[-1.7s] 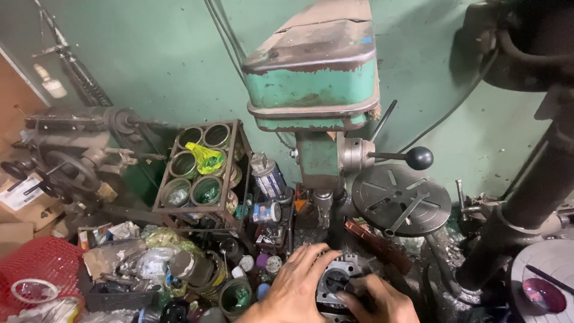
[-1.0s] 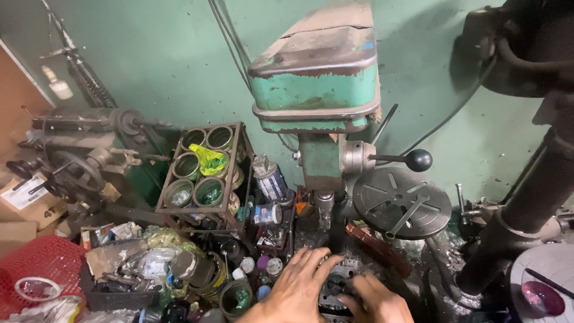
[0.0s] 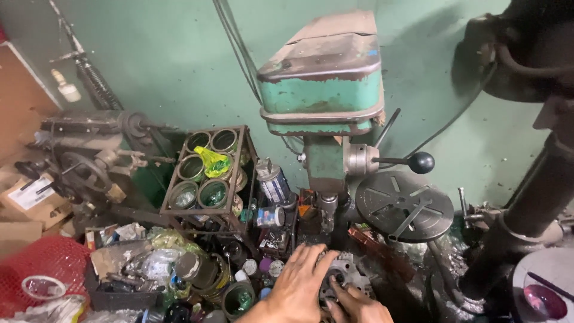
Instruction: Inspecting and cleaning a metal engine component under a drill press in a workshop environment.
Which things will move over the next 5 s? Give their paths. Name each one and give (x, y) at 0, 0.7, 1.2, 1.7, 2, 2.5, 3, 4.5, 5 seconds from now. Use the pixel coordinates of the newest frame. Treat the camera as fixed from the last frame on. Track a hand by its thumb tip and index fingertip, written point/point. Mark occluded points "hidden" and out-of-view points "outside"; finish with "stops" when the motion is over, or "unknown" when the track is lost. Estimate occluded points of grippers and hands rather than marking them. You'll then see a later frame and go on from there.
finned metal cylinder head: (343, 284) (332, 275) (328, 273) (339, 276) (339, 275) (342, 279) (347, 283) hidden hidden
left hand: (321, 310)/(336, 251) (323, 307)/(318, 243) (311, 304)/(324, 246) (313, 305)/(331, 251) (316, 306)/(333, 252) (315, 304)/(338, 257) (325, 313)/(342, 262) unknown
right hand: (329, 301)/(332, 277) (381, 284)/(381, 280) (352, 295)/(341, 283) (338, 301)/(333, 308) (338, 298)/(334, 304) (335, 292)/(336, 278) (342, 286)/(356, 256) (363, 276)/(373, 266) (353, 274)/(365, 270)

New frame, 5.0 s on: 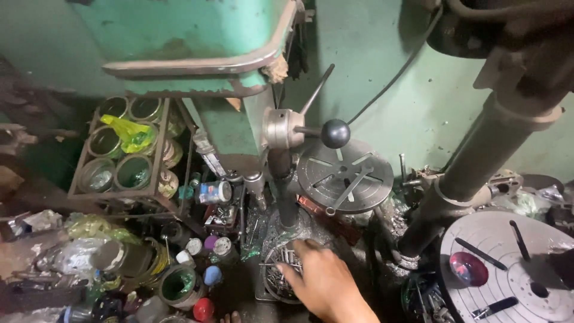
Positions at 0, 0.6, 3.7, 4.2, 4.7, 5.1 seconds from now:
finned metal cylinder head: hidden (333, 316) hidden (272, 248) (310, 297) (290, 289)
right hand: (279, 265)/(295, 258) (304, 250)/(323, 227) unknown

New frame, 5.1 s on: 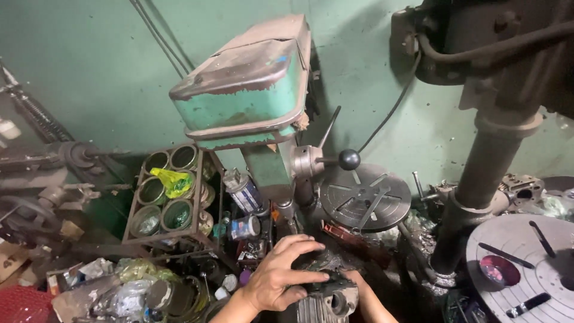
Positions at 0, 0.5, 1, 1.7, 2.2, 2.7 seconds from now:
finned metal cylinder head: (326, 299) (328, 295) (331, 294) (341, 276) (324, 284) (360, 267)
left hand: (302, 293)/(327, 277) (303, 301)/(329, 278) (304, 299)/(332, 274) (316, 254)/(317, 238) (310, 238)/(334, 250) (346, 286)/(336, 247)
right hand: (334, 273)/(328, 266) (342, 298)/(334, 273) (339, 273)/(331, 264) (360, 264)/(361, 257) (368, 260)/(327, 266) (396, 268)/(361, 248)

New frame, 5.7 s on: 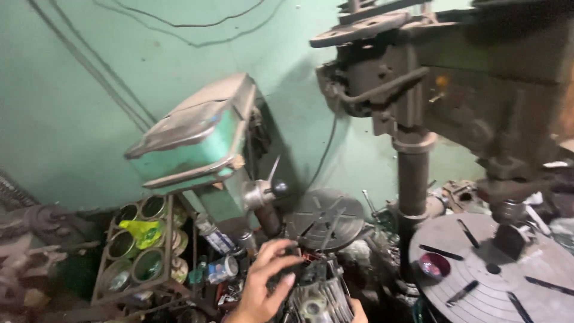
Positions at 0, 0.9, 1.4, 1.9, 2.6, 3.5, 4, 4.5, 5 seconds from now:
finned metal cylinder head: hidden (274, 300) (291, 293) (304, 287) (260, 282) (259, 276) (259, 276) stops
steel combination wrench: (329, 230) (329, 230) (329, 230) (329, 230) (329, 230) (329, 230) (329, 230) (330, 226) (302, 243)
left hand: (294, 273)/(303, 260) (251, 309)/(269, 287) (248, 282)/(264, 265) (261, 280)/(278, 278) (247, 268)/(259, 287) (236, 258)/(250, 265) (236, 260)/(250, 265) (242, 256)/(251, 274) (237, 259)/(245, 273)

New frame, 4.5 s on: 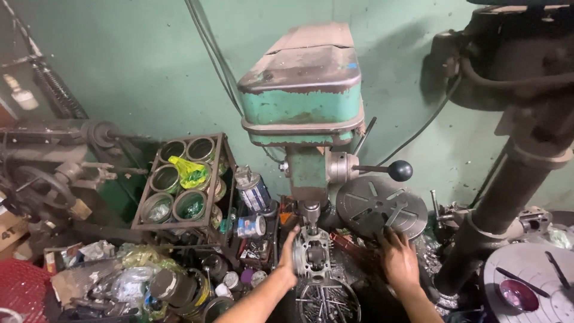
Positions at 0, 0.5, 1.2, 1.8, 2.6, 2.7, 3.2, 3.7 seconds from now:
steel combination wrench: (391, 220) (372, 233) (354, 230) (332, 240) (301, 252) (297, 254) (289, 268) (298, 270)
left hand: (297, 228)/(295, 246) (293, 229)/(290, 244) (292, 229)/(293, 244) (292, 227)/(299, 240) (292, 229)/(293, 243) (304, 247)/(294, 230) (294, 242)/(295, 229) (296, 243)/(293, 228)
right hand: (385, 249)/(378, 227) (395, 225)/(377, 225) (375, 226)/(366, 230) (367, 240)/(350, 243) (354, 233)/(332, 246) (296, 280)/(279, 274) (277, 267)/(282, 264) (288, 264)/(288, 262)

